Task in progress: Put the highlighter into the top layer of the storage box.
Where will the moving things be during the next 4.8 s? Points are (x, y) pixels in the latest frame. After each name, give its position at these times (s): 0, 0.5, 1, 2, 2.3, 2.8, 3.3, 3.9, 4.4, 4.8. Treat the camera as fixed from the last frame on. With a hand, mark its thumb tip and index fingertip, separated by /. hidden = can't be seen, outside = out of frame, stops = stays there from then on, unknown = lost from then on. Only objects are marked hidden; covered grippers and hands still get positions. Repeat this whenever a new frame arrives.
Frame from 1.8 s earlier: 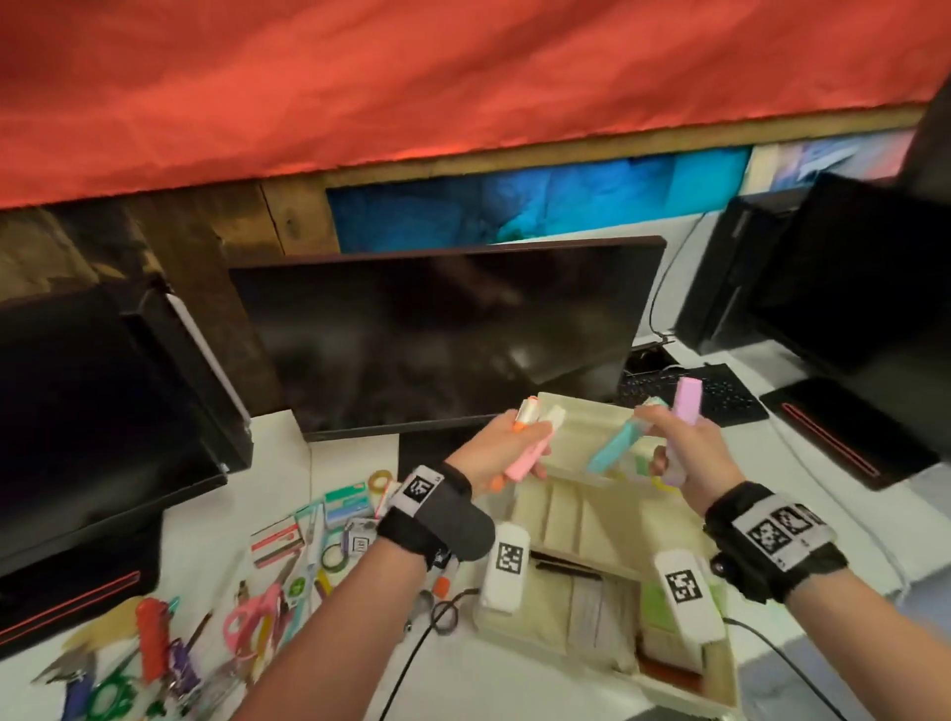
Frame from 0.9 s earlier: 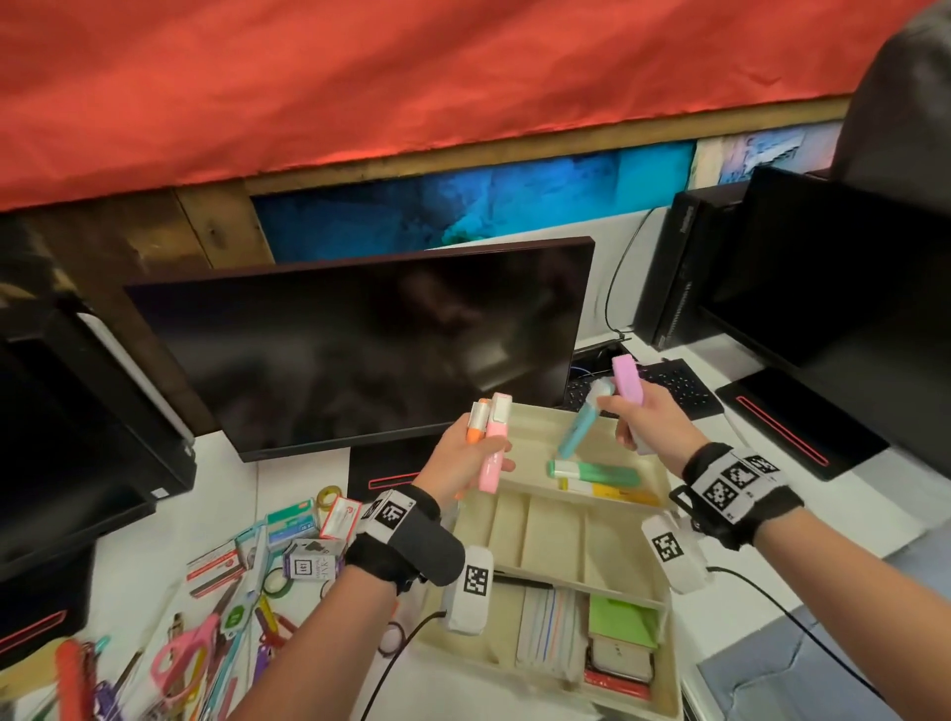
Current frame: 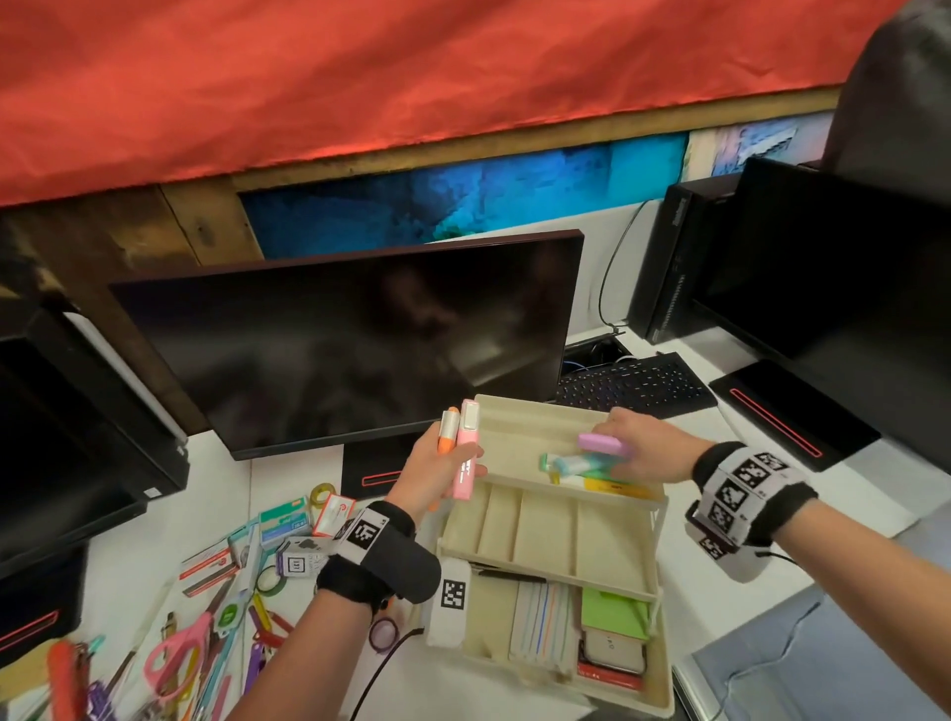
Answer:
orange highlighter: (447, 434) (449, 419) (457, 427) (522, 454) (552, 463) (538, 460) (501, 471) (449, 432) (495, 425) (521, 438)
pink highlighter: (467, 449) (479, 438) (497, 448) (536, 476) (532, 474) (525, 472) stops
purple highlighter: (603, 443) (584, 426) (573, 437) (562, 425) (586, 385) (556, 402) (534, 391) (516, 455) stops
left hand: (478, 445)/(474, 423) (483, 421)/(476, 420) (487, 426)/(462, 411) (520, 462)/(521, 443) (541, 467)/(547, 446) (533, 463)/(536, 451) (500, 467)/(503, 458) (444, 397)/(445, 392) (479, 397)/(459, 396) (505, 427)/(475, 426)
right hand: (604, 476)/(590, 459) (578, 441)/(584, 438) (572, 450)/(567, 437) (569, 436)/(582, 438) (579, 394)/(590, 403) (557, 398)/(559, 395) (532, 391)/(537, 369) (522, 419)/(500, 416) (571, 482)/(554, 481) (537, 510)/(519, 511)

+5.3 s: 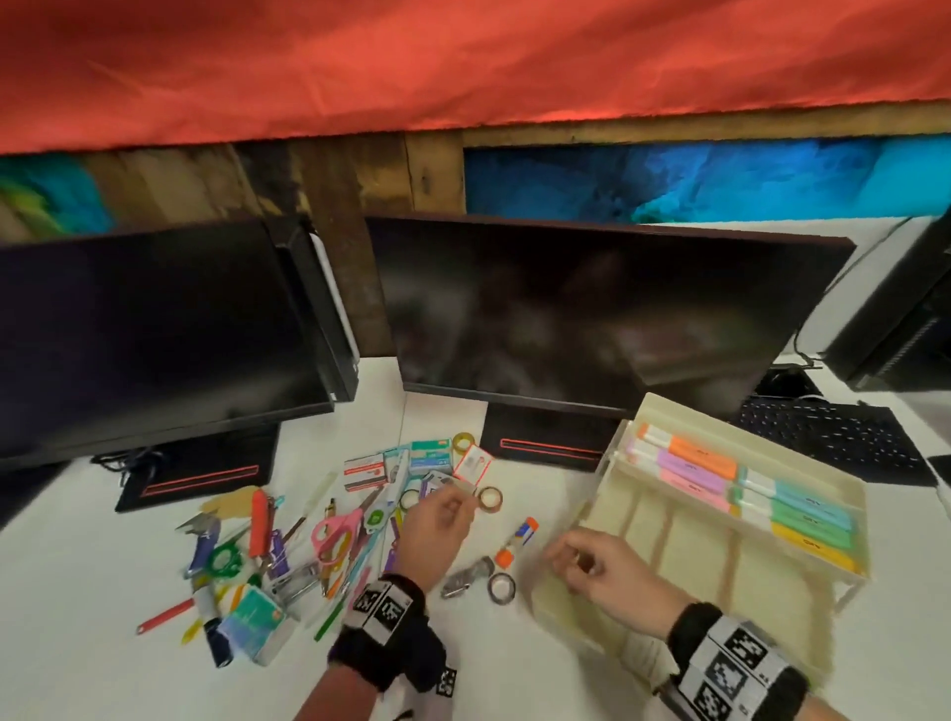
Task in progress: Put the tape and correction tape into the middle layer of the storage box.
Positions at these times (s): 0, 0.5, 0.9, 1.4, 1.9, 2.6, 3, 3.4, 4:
grey metal clip: (467, 577) (467, 577) (449, 579) (474, 556) (617, 626) (822, 672) (840, 681) (838, 680) (843, 686)
small white and purple box: (438, 485) (438, 485) (438, 485) (444, 494) (444, 487) (752, 672) outside outside outside
left hand: (474, 501)/(480, 508) (349, 569)/(350, 581) (377, 561)/(373, 575) (445, 513)/(423, 466) (466, 499)/(428, 468) (779, 717)/(752, 631) outside/(750, 689) (727, 701)/(757, 712) (732, 701)/(725, 698)
right hand: (563, 572)/(540, 570) (454, 614)/(442, 628) (454, 603)/(448, 564) (460, 567)/(468, 553) (606, 626)/(614, 612) (811, 663)/(818, 665) (831, 672)/(842, 683) (829, 669)/(835, 673) (828, 680)/(834, 675)

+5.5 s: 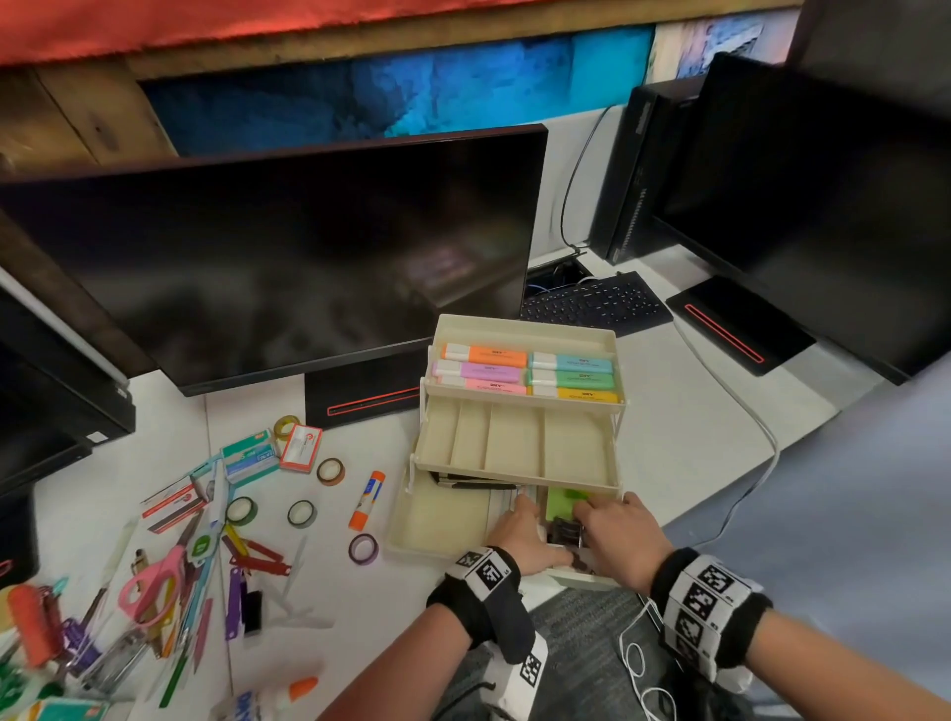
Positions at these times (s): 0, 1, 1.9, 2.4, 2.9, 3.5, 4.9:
small black and yellow item: (253, 611) (253, 611) (253, 611) (245, 587) (256, 564) (268, 538) (395, 499)
grey marker with black cap: outside outside outside outside outside outside (239, 582)
white glue bottle with orange cap: (262, 703) (262, 703) (262, 703) (262, 703) (262, 703) (262, 703) (258, 585)
red paper fastener strip: (262, 565) (262, 565) (262, 565) (262, 547) (262, 529) (271, 521) (271, 521)
left hand: (572, 559)/(537, 511) (519, 510)/(522, 504) (46, 649)/(63, 644) outside/(11, 674) outside outside (252, 611)/(222, 568)
right hand: (578, 536)/(578, 515) (573, 520)/(551, 497) (277, 626)/(263, 621) (215, 641)/(213, 626) (215, 615)/(192, 596) (240, 555)/(252, 539) (377, 514)/(356, 507)

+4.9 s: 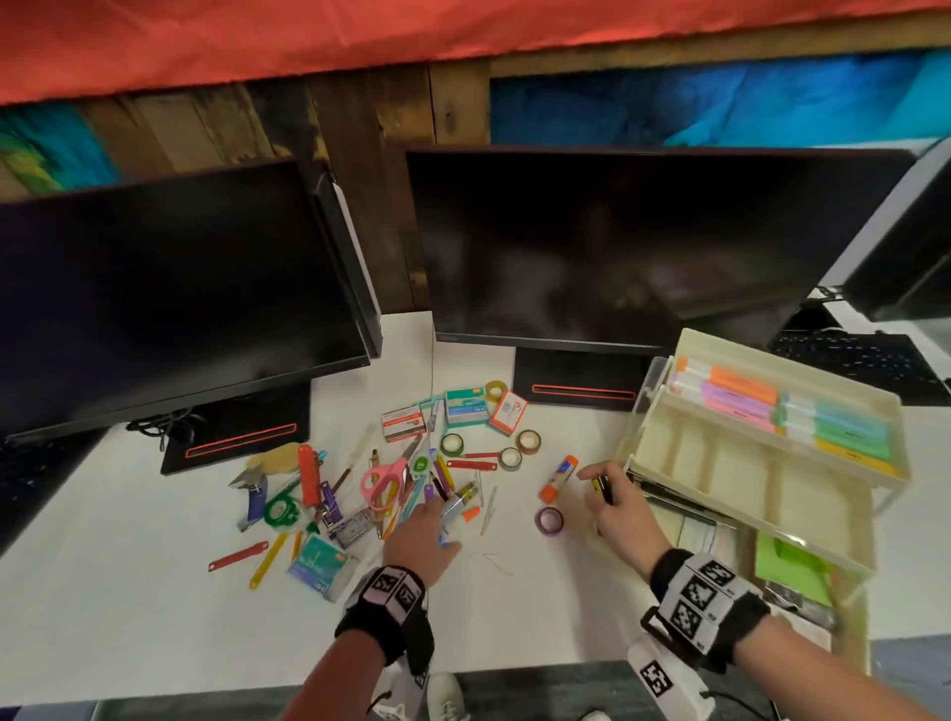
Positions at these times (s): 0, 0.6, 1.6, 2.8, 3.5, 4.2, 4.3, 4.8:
small black and yellow item: (603, 488) (463, 481) (466, 510) (455, 500) (703, 533) (694, 584) (696, 586) (703, 595)
grey marker with black cap: (455, 505) (344, 477) (274, 513) (260, 484) (581, 459) (690, 540) (688, 532) (690, 526)
white glue bottle with orange cap: (467, 514) (426, 541) stops
left hand: (460, 533)/(440, 488) (343, 492)/(338, 489) (281, 525)/(278, 541) (269, 500)/(265, 500) (573, 480)/(572, 459) (674, 549)/(672, 526) (670, 539)/(666, 520) (673, 529)/(670, 512)
right hand: (591, 495)/(579, 481) (453, 489)/(440, 488) (455, 510)/(452, 504) (437, 505)/(423, 499) (702, 543)/(685, 520) (699, 585)/(683, 583) (699, 582)/(682, 582) (781, 602)/(733, 577)

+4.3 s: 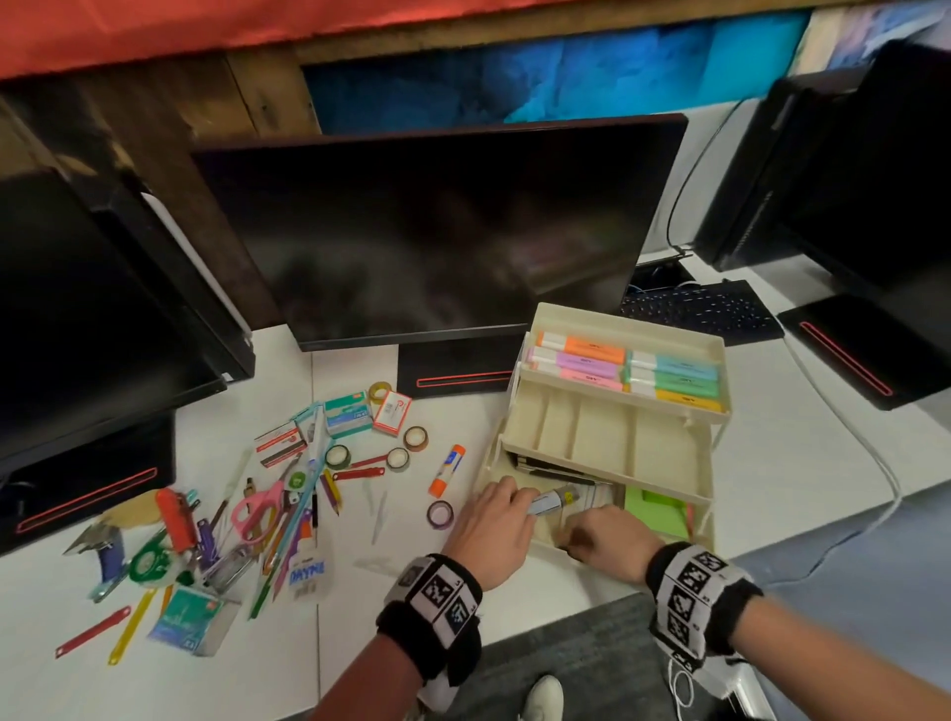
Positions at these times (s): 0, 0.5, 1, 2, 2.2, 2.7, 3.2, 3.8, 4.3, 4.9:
grey marker with black cap: (553, 500) (559, 492) (561, 491) (588, 491) (599, 505) (601, 519) (599, 513) (591, 516) (598, 515) (603, 500)
left hand: (534, 510)/(537, 491) (543, 498)/(543, 482) (546, 496)/(548, 479) (579, 497)/(578, 483) (591, 502)/(586, 487) (567, 494)/(558, 463) (551, 497)/(549, 460) (544, 501)/(533, 463) (568, 501)/(567, 471) (601, 520)/(582, 519)
right hand: (573, 543)/(560, 547) (643, 545)/(600, 532) (634, 528)/(616, 519) (620, 507)/(618, 501) (597, 519)/(589, 492) (599, 519)/(585, 500) (606, 513)/(585, 509) (594, 508)/(592, 510) (589, 517)/(592, 515) (610, 524)/(603, 528)

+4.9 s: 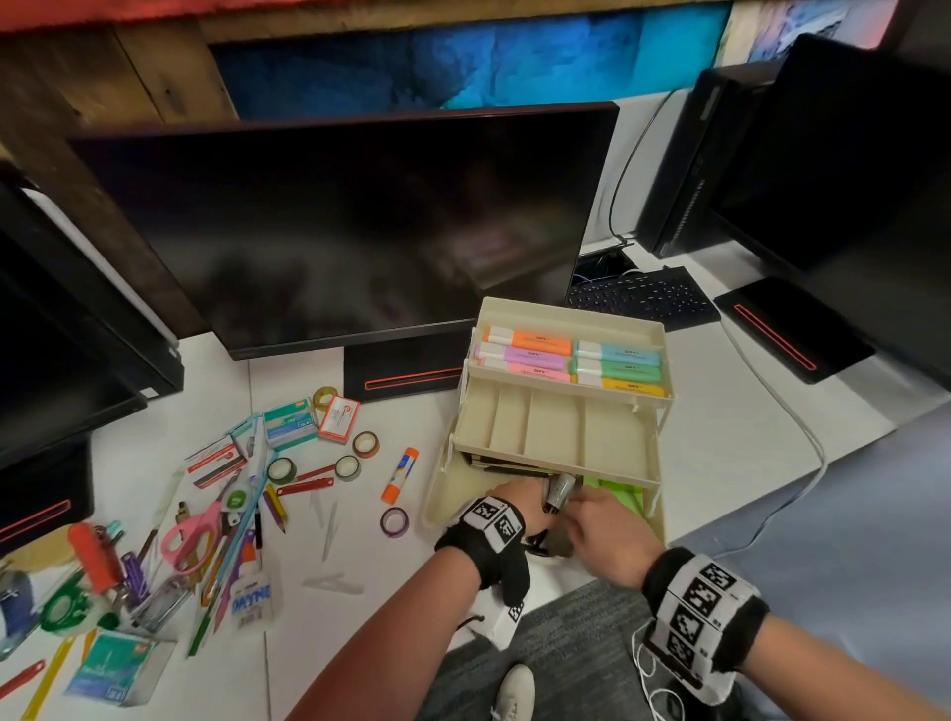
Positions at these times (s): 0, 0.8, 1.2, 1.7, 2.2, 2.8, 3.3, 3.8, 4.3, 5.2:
grey marker with black cap: (557, 494) (565, 509) (568, 511) (567, 518) (559, 502) (561, 512) (564, 521) (568, 510) stops
orange glue stick: (400, 474) (400, 474) (400, 474) (400, 474) (400, 474) (400, 474) (435, 432) (552, 541) stops
left hand: (556, 513)/(538, 513) (571, 513)/(547, 524) (576, 523)/(550, 525) (550, 531)/(541, 530) (532, 524)/(531, 528) (370, 458)/(362, 461) (436, 438)/(429, 425) (540, 528)/(539, 521) (535, 545)/(537, 537) (523, 519)/(526, 523)
right hand: (564, 517)/(559, 520) (581, 526)/(574, 519) (581, 522)/(571, 506) (574, 523)/(563, 513) (538, 527)/(546, 540) (511, 530)/(502, 527) (565, 511)/(552, 507) (592, 508)/(579, 503) (582, 504)/(569, 500) (551, 502)/(535, 501)

